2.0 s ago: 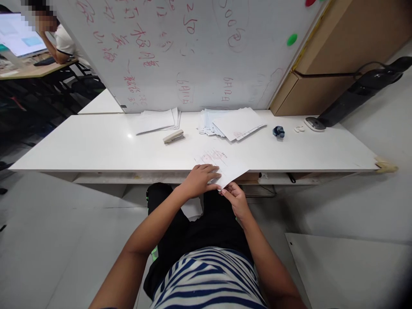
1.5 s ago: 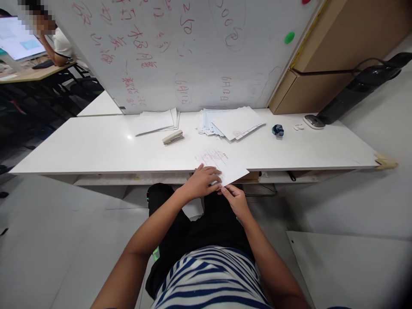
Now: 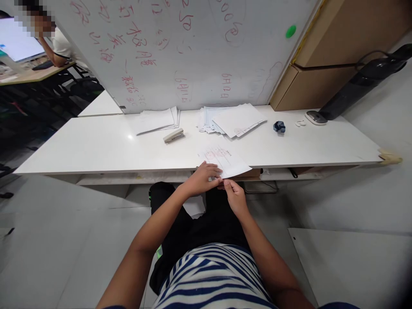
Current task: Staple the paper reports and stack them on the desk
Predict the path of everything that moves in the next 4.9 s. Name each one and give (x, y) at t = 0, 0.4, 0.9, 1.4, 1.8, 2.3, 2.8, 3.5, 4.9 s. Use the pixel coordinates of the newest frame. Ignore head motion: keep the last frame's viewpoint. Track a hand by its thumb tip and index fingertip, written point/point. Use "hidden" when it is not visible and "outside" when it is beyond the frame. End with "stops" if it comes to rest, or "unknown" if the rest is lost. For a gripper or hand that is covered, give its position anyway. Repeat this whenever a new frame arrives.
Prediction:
paper report with red markings: (223, 161) (223, 161) (224, 160) (226, 162) (224, 162) (214, 155) (214, 157) (214, 154) (218, 182)
left hand: (221, 180)/(222, 182) (221, 179)/(221, 184) (227, 184)/(228, 187) (229, 186)/(230, 188) (196, 148)/(196, 151) (192, 141)/(183, 129) (227, 173)/(228, 166) (227, 166)/(228, 167) (194, 197)/(203, 186)
right hand: (225, 181)/(219, 183) (224, 182)/(220, 184) (229, 182)/(228, 187) (232, 183)/(229, 188) (237, 183)/(237, 190) (233, 173)/(231, 176) (239, 173)/(233, 177) (236, 174)/(231, 176) (239, 182)/(235, 180)

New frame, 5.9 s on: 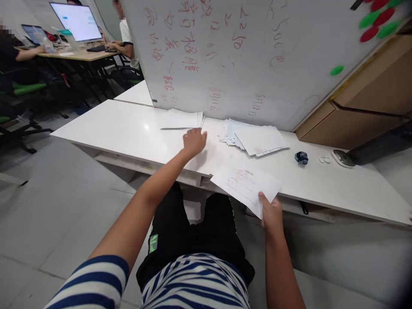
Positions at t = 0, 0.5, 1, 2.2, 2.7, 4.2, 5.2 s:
paper report with red markings: (246, 182) (223, 154) (222, 154) (220, 155) (218, 154) (225, 159) (177, 121)
left hand: (204, 134)/(202, 132) (195, 133)/(197, 133) (195, 132)/(197, 136) (197, 134)/(196, 135) (197, 134)/(196, 133) (197, 135)/(197, 136) (201, 134)/(198, 138)
right hand: (260, 192)/(260, 190) (235, 156)/(235, 154) (234, 157)/(234, 156) (231, 156)/(231, 156) (230, 157)/(231, 157) (238, 161)/(239, 160) (194, 115)/(197, 114)

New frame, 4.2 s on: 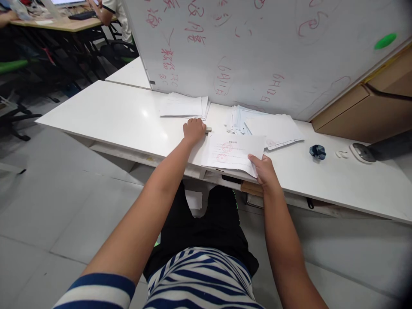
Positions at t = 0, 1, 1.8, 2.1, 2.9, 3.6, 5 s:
paper report with red markings: (235, 154) (183, 107) (186, 105) stops
paper report with red stamp: (277, 130) (277, 130) (277, 130) (277, 130) (264, 140) (234, 170) (232, 167)
left hand: (202, 124)/(202, 125) (207, 123)/(202, 127) (205, 123)/(201, 128) (205, 123)/(201, 127) (205, 122)/(203, 121) (235, 183)/(237, 171) (239, 168)/(237, 161)
right hand: (248, 155)/(249, 153) (198, 100)/(202, 98) (256, 139)/(262, 131) (252, 140)/(264, 129) (259, 150)/(255, 148) (267, 189)/(260, 187) (253, 187)/(248, 189)

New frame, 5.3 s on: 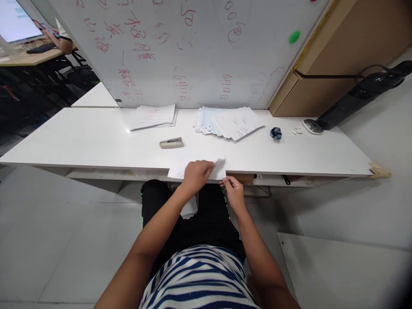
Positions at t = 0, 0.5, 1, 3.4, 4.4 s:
paper report with red stamp: (201, 167) (198, 170) (192, 172) (207, 142) (185, 154)
left hand: (210, 166)/(210, 165) (211, 181)/(214, 171) (210, 186)/(214, 176) (171, 132)/(168, 122) (171, 154)/(173, 151)
right hand: (224, 179)/(221, 180) (223, 181)/(220, 182) (218, 176)/(212, 173) (225, 144)/(224, 142) (202, 150)/(203, 148)

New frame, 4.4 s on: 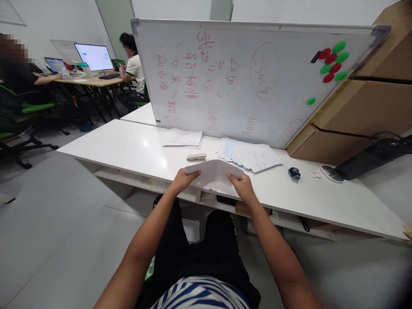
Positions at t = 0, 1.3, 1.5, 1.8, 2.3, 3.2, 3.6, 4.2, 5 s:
paper report with red stamp: (213, 175) (209, 149) (192, 128) (183, 140) stops
paper report with short black text lines: (259, 157) (259, 157) (259, 157) (259, 157) (259, 157) (261, 155) (219, 168) (216, 186) (216, 181)
left hand: (200, 172)/(200, 170) (182, 157)/(179, 151) (182, 157)/(179, 151) unknown
right hand: (228, 175)/(227, 173) (219, 162)/(220, 161) (201, 138)/(203, 138) (193, 142)/(198, 137) (240, 159)/(249, 154) (251, 158)/(247, 159) (223, 180)/(220, 174) (231, 191)/(238, 181) (233, 192)/(230, 192)

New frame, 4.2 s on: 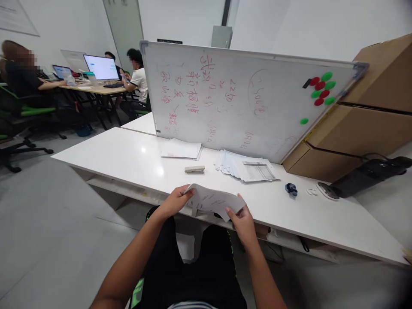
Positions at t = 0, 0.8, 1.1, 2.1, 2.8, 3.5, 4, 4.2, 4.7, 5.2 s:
paper report with short black text lines: (214, 201) (215, 196) (222, 207) (230, 211) (231, 206) (228, 210) (226, 195) (222, 185) (229, 184) (224, 185)
left hand: (196, 189)/(201, 191) (202, 186)/(202, 184) (207, 189)/(205, 180) (226, 215)/(224, 214) (229, 209)/(229, 215) (215, 209)/(218, 209) (197, 185)/(200, 185) (202, 162)/(202, 160) stops
right hand: (229, 207)/(237, 196) (232, 208)/(228, 207) (227, 229)/(222, 230) (231, 223)/(231, 235) (233, 226)/(231, 223) (249, 220)/(233, 220) (244, 201)/(243, 201) (242, 185)/(240, 187) stops

